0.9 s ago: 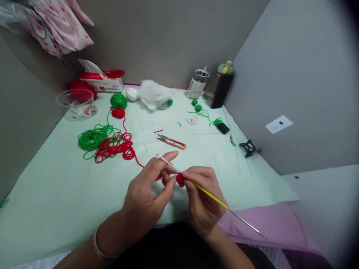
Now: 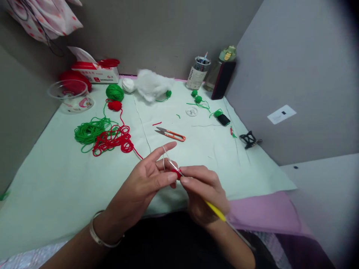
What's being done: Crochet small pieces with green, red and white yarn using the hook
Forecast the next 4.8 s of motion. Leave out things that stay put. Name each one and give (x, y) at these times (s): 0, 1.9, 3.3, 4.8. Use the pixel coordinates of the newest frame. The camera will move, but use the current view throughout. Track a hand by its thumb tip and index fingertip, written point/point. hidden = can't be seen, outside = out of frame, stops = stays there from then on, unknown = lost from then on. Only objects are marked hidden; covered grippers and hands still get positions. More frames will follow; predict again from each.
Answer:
yellow-handled crochet hook: (209, 204) (202, 190) (224, 177) (196, 214)
left hand: (180, 171)/(175, 142) (174, 163)/(174, 146) (178, 170)/(178, 152) (184, 172)/(181, 149)
right hand: (182, 186)/(180, 181) (185, 170)/(178, 164) (197, 173)/(189, 171) (182, 184)/(173, 178)

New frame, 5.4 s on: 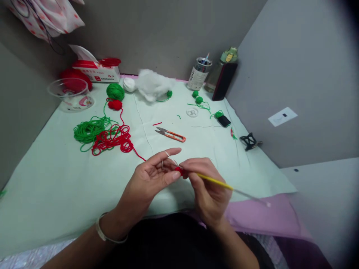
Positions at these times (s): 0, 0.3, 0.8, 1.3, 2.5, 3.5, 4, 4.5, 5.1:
yellow-handled crochet hook: (214, 181) (227, 172) (215, 164) (227, 183) hidden (214, 169) (218, 163) (202, 204) (206, 205)
small red and white crochet piece: (179, 170) (171, 167) (178, 173) (176, 171) (179, 171) (181, 171) (175, 172) (179, 168) (178, 171)
left hand: (183, 172)/(181, 150) (176, 165)/(181, 153) (182, 172)/(182, 155) (180, 172)/(180, 154) (182, 169)/(181, 151) (181, 169)/(182, 152) (179, 169)/(180, 155) (185, 168)/(182, 153) (170, 161)/(168, 150)
right hand: (186, 174)/(179, 167) (199, 167)/(192, 163) (202, 163)/(194, 165) (201, 174)/(191, 172) unknown

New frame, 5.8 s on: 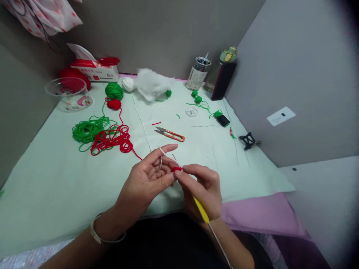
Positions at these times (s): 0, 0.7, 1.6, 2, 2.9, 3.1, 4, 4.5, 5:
yellow-handled crochet hook: (200, 206) (225, 180) (210, 168) (212, 167) (220, 168) (222, 180) (203, 187) (212, 168) (217, 163)
left hand: (180, 171)/(177, 146) (178, 171)/(177, 148) (181, 171)/(182, 152) (183, 173)/(185, 153) (175, 169)/(178, 153) (178, 170)/(179, 153) (178, 167)/(176, 147) (181, 171)/(182, 154) (178, 168)/(178, 155)
right hand: (181, 181)/(176, 171) (202, 175)/(193, 171) (192, 163)/(185, 162) (193, 166)/(186, 164) (203, 168)/(192, 168) (197, 174)/(186, 170) (181, 172)/(173, 166) (190, 164)/(184, 163) (202, 163)/(192, 165)

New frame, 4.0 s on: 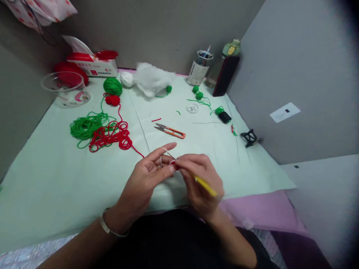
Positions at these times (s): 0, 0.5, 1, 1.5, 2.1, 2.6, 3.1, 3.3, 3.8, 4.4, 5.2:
yellow-handled crochet hook: (204, 185) (213, 166) (219, 160) (206, 199) (210, 185) (212, 159) (221, 168) (226, 172) (207, 185) (196, 141) (136, 107)
small red and white crochet piece: (174, 164) (177, 168) (173, 167) (174, 170) (175, 171) (176, 168) (173, 166) (168, 165) (173, 168) (163, 153) (130, 113)
orange thread snips: (171, 131) (171, 131) (171, 131) (171, 131) (171, 131) (171, 131) (171, 131) (171, 131) (171, 131) (171, 131) (165, 122)
left hand: (178, 164)/(176, 144) (181, 168)/(183, 151) (178, 165)/(178, 152) (177, 162)/(180, 148) (177, 161)/(180, 148) (180, 165)/(180, 149) (178, 163)/(174, 143) (174, 161)/(176, 147) (176, 158)/(177, 146) (168, 143)/(165, 148) (129, 103)/(128, 110)
right hand: (182, 170)/(173, 164) (191, 161)/(185, 160) (203, 160)/(193, 162) (187, 175)/(175, 169) (188, 169)/(181, 163) (199, 157)/(189, 159) unknown

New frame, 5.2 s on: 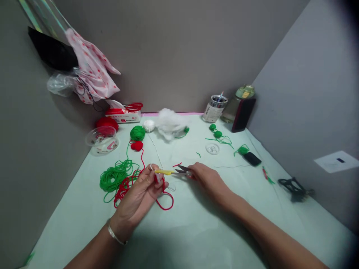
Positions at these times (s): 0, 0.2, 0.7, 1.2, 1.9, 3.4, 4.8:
yellow-handled crochet hook: (164, 172) (169, 179) (176, 181) (180, 177) (189, 194) (188, 198) (191, 213)
small red and white crochet piece: (159, 179) (168, 186) (169, 185) (169, 186) (174, 191) (171, 188) (171, 202)
orange thread snips: (187, 170) (191, 189) (186, 192) (183, 192) (186, 185) (181, 192) (182, 201)
left hand: (159, 172)/(156, 172) (164, 174)/(160, 179) (169, 174)/(165, 182) (168, 176)/(166, 181) (176, 182)/(173, 186) (171, 182)/(168, 185) (173, 195)/(159, 204)
right hand: (192, 173)/(188, 177) (189, 175)/(183, 192) (183, 184)/(182, 203) (182, 182)/(186, 204) (176, 198)/(178, 192) (184, 184)/(181, 208) (188, 196)/(192, 217)

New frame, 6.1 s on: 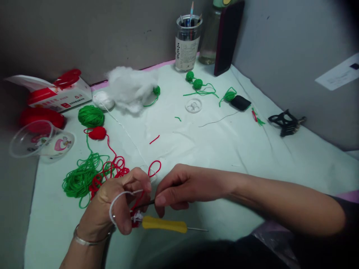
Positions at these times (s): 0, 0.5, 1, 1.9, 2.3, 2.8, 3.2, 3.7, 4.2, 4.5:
yellow-handled crochet hook: hidden hidden (158, 225) (160, 219) (166, 222) (165, 221) (158, 204) (151, 185) hidden hidden
small red and white crochet piece: hidden hidden (126, 223) (132, 217) (139, 219) (138, 217) (130, 205) (119, 190) outside outside
orange thread snips: (153, 203) (165, 177) (148, 216) (157, 203) (157, 209) (154, 208) (156, 188) (178, 155) stops
right hand: (148, 211)/(165, 221) (154, 197)/(152, 177) (153, 207)/(164, 219) (152, 195)/(172, 215) (148, 198)/(169, 218) (149, 207)/(165, 216) (153, 184)/(167, 201) (165, 155)/(155, 131) outside outside

